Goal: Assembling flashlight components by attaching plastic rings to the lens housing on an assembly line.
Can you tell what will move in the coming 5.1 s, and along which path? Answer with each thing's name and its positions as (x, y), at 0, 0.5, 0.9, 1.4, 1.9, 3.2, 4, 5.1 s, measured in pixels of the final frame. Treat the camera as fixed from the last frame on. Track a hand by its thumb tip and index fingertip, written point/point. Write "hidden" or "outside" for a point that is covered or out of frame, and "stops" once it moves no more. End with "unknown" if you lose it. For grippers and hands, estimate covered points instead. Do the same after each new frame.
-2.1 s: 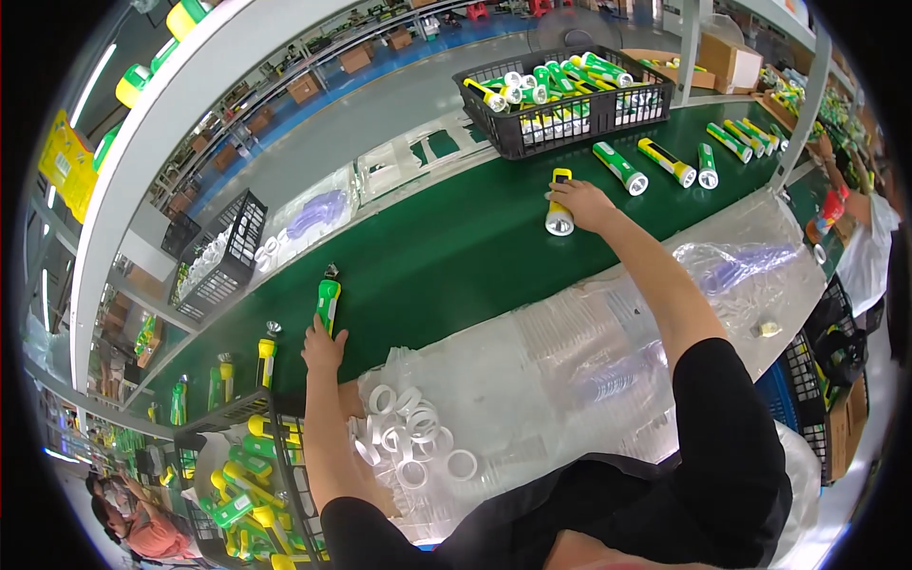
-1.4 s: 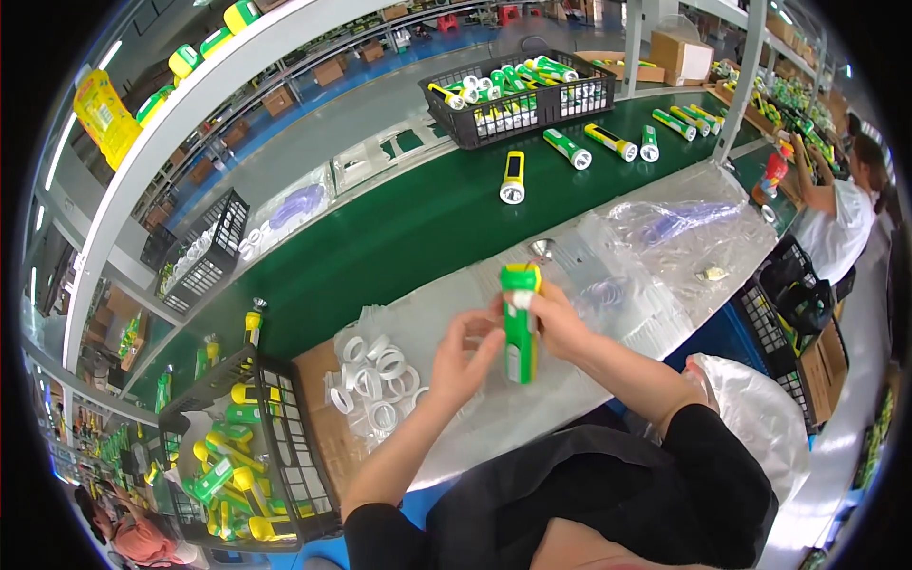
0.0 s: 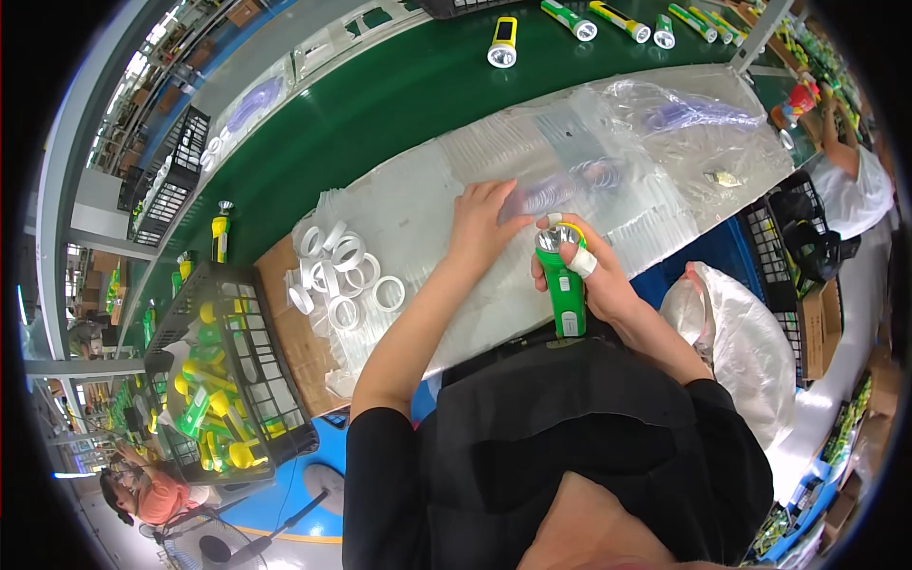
yellow and green flashlight: (564, 281) (519, 304) (466, 313) (444, 249) (464, 252) (490, 253) (496, 256) (488, 31)
yellow and green flashlight: (219, 237) (219, 237) (219, 237) (219, 237) (219, 237) (219, 237) (219, 237) (247, 207)
white plastic ring: (389, 294) (389, 294) (389, 294) (405, 270) (436, 211) (500, 188) (510, 187) hidden
left hand: (523, 218)/(511, 181) (492, 272)/(513, 238) (467, 282)/(475, 246) (424, 292)/(406, 285) (455, 246)/(438, 215) (521, 224)/(504, 190) (516, 219)/(503, 180) (260, 225)/(239, 215)
right hand: (564, 239)/(536, 223) (508, 275)/(487, 255) (468, 274)/(449, 243) (452, 232)/(438, 202) (451, 228)/(432, 194) (511, 208)/(525, 176) (508, 211)/(517, 165) (492, 55)/(505, 39)

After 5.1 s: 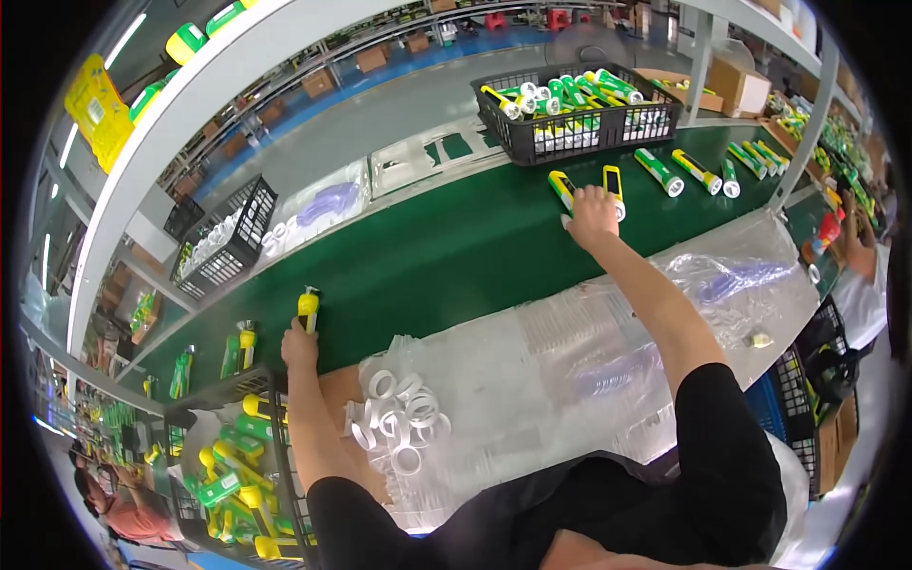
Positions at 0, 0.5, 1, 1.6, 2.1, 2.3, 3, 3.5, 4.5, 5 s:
yellow and green flashlight: (567, 195) (594, 222) stops
yellow and green flashlight: (306, 315) (573, 386) (602, 503) (621, 476) (627, 475) (603, 491) (509, 437) (531, 434) (557, 438) (557, 426)
white plastic ring: hidden hidden hidden hidden hidden hidden hidden (502, 386) (563, 382) (569, 381)
left hand: (315, 334)/(294, 317) (537, 368)/(522, 330) (552, 400)/(566, 392) (583, 405)/(582, 370) (579, 408)/(577, 372) (570, 447)/(583, 413) (388, 356)/(362, 341) (504, 399)/(491, 376) (569, 398)/(562, 372) (581, 404)/(574, 379)
right hand: (564, 215)/(577, 198) (537, 329)/(541, 309) (567, 459)/(550, 432) (611, 422)/(593, 402) (620, 419)/(595, 403) (584, 439)/(564, 421) (512, 383)/(500, 354) (519, 386)/(506, 359) (587, 384)/(561, 360) (602, 376)/(580, 362)

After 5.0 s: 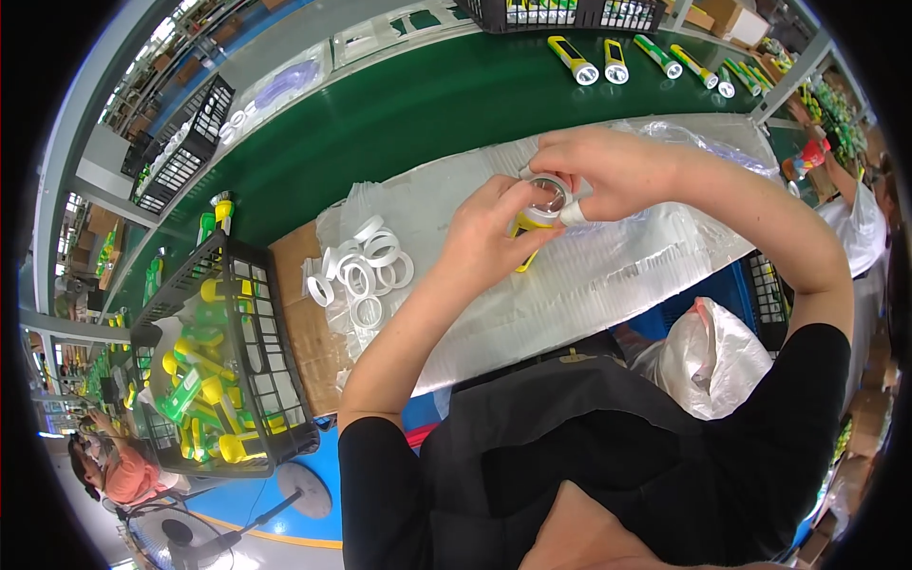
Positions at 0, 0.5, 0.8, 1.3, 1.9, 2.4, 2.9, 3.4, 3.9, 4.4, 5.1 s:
yellow and green flashlight: (534, 231) (528, 233) (526, 231) (524, 235) (506, 254) (486, 151) (548, 81) (560, 67) stops
yellow and green flashlight: (224, 212) (224, 212) (224, 212) (224, 212) (224, 212) (224, 212) (240, 215) (410, 150) (516, 387) (514, 422) (569, 378)
white plastic ring: (544, 195) (538, 186) (533, 181) (528, 181) (485, 207) (477, 164) (541, 90) (542, 81) stops
left hand: (557, 234)/(549, 201) (553, 217)/(542, 184) (544, 213)/(536, 181) (550, 215)/(537, 184) (528, 215)/(497, 210) (432, 169)/(406, 121) (241, 220)/(229, 226) (464, 160)/(435, 135) (540, 194)/(543, 199) (561, 241)/(554, 242) (627, 282)/(625, 258)
right hand: (579, 203)/(555, 185) (541, 207)/(549, 164) (530, 194)/(544, 155) (525, 198)/(550, 157) (491, 276)/(498, 252) (498, 149)/(476, 127) (577, 69)/(544, 62) (467, 129)/(459, 119) (567, 281)/(518, 257) (559, 257)/(524, 254) (608, 256)/(585, 231)

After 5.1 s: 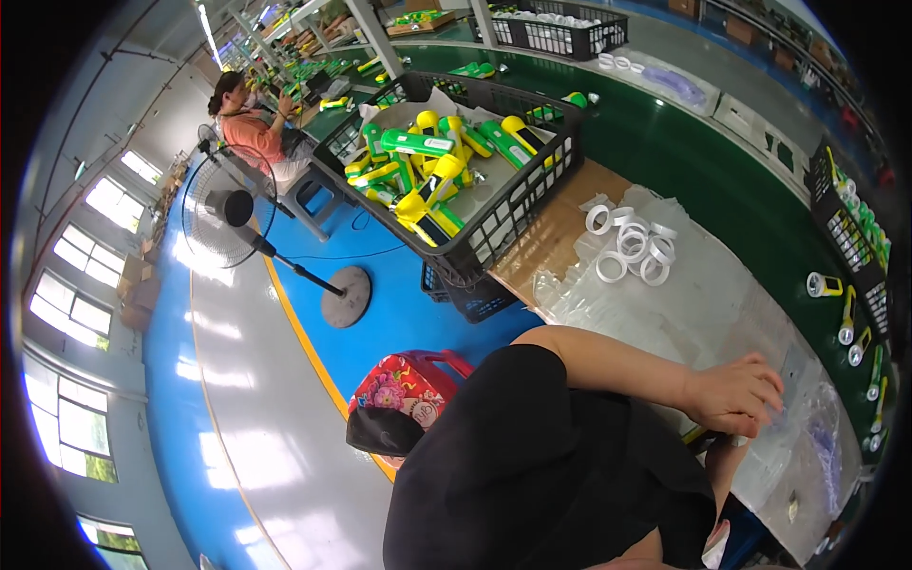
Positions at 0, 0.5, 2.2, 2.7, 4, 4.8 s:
yellow and green flashlight: (701, 430) (763, 434) (741, 316) (728, 329) (735, 343) (742, 334)
white plastic ring: hidden hidden (707, 211) (761, 283) (779, 322) (767, 315)
left hand: (752, 429)/(762, 417) (723, 368)/(749, 332) (705, 233)/(712, 207) (749, 325)/(756, 299) (764, 335)/(777, 305) (751, 333)/(764, 311)
right hand: (747, 412)/(748, 386) (777, 435)/(769, 407) (749, 315)/(749, 294) (745, 307)/(753, 286) (783, 311)/(789, 291) (761, 337)/(765, 299)

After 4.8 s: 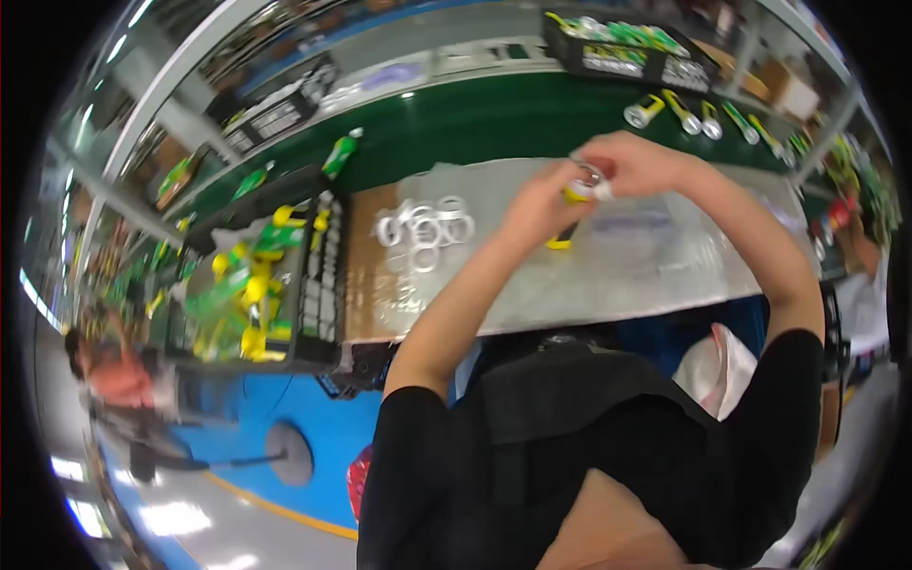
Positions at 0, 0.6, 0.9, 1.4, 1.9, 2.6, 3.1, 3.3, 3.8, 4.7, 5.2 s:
yellow and green flashlight: (573, 211) (586, 217) (587, 213) (585, 214) (587, 210) (572, 213) (564, 139) (619, 107) (648, 112) stops
yellow and green flashlight: (339, 155) (339, 155) (339, 155) (339, 155) (339, 155) (339, 155) (339, 155) (369, 148) (487, 126) (608, 284) (645, 273)
white plastic ring: (586, 180) (603, 178) (604, 174) (602, 168) (601, 168) (565, 176) (562, 155) (614, 120) (642, 120) stops
left hand: (593, 205)/(588, 179) (604, 207)/(601, 182) (603, 210)/(599, 184) (607, 203)/(598, 180) (610, 198)/(603, 175) (584, 186)/(561, 177) (540, 177)/(539, 136) (395, 143)/(372, 123) (491, 134)/(481, 121) (610, 259)/(622, 243) (609, 241)/(614, 214)
right hand: (602, 199)/(582, 170) (599, 192)/(622, 175) (605, 200)/(612, 177) (602, 190)/(620, 169) (601, 193)/(605, 159) (541, 233)/(559, 209) (571, 157)/(562, 133) (629, 117)/(616, 100) (555, 142)/(548, 134) (584, 257)/(571, 249) (650, 250)/(630, 241)

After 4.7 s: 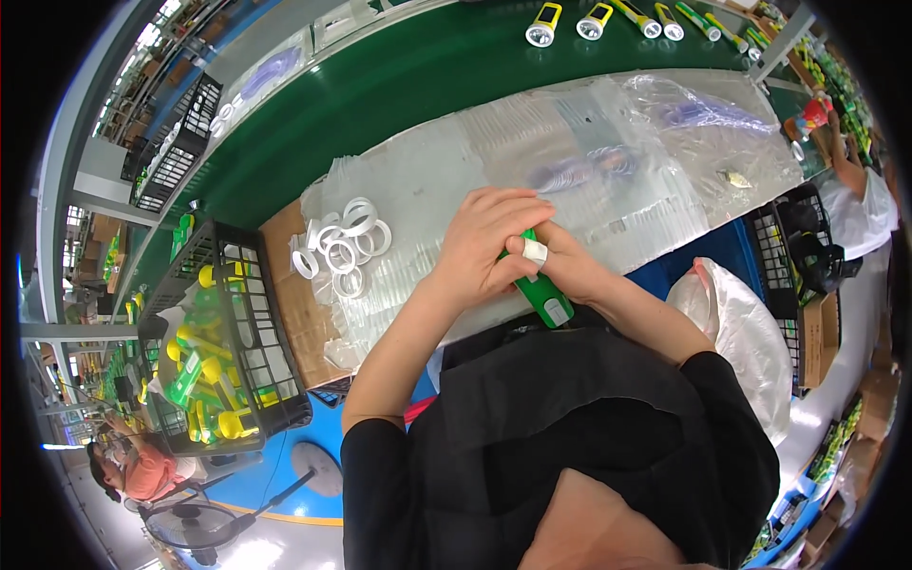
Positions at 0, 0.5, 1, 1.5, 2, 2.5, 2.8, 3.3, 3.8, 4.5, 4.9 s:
yellow and green flashlight: (540, 285) (588, 252) (513, 267) (444, 254) (446, 181) (466, 191) (476, 192) (487, 192) (480, 192) (481, 199) (484, 199)
white plastic ring: hidden hidden hidden hidden (297, 223) (434, 157) (477, 153) (503, 152) (498, 136) stops
left hand: (536, 249)/(550, 211) (539, 191)/(535, 157) (482, 235)/(493, 197) (425, 221)/(414, 182) (311, 233)/(290, 225) (449, 188)/(437, 158) (484, 197)/(476, 154) (521, 186)/(502, 153) (515, 168)/(498, 136) stops
right hand: (506, 244)/(490, 228) (590, 208)/(562, 194) (495, 233)/(475, 221) (441, 209)/(429, 203) (446, 165)/(435, 140) (449, 177)/(433, 141) (499, 177)/(487, 128) (539, 164)/(520, 140) (506, 146)/(529, 110) (501, 167)/(516, 123) (508, 139)/(522, 110)

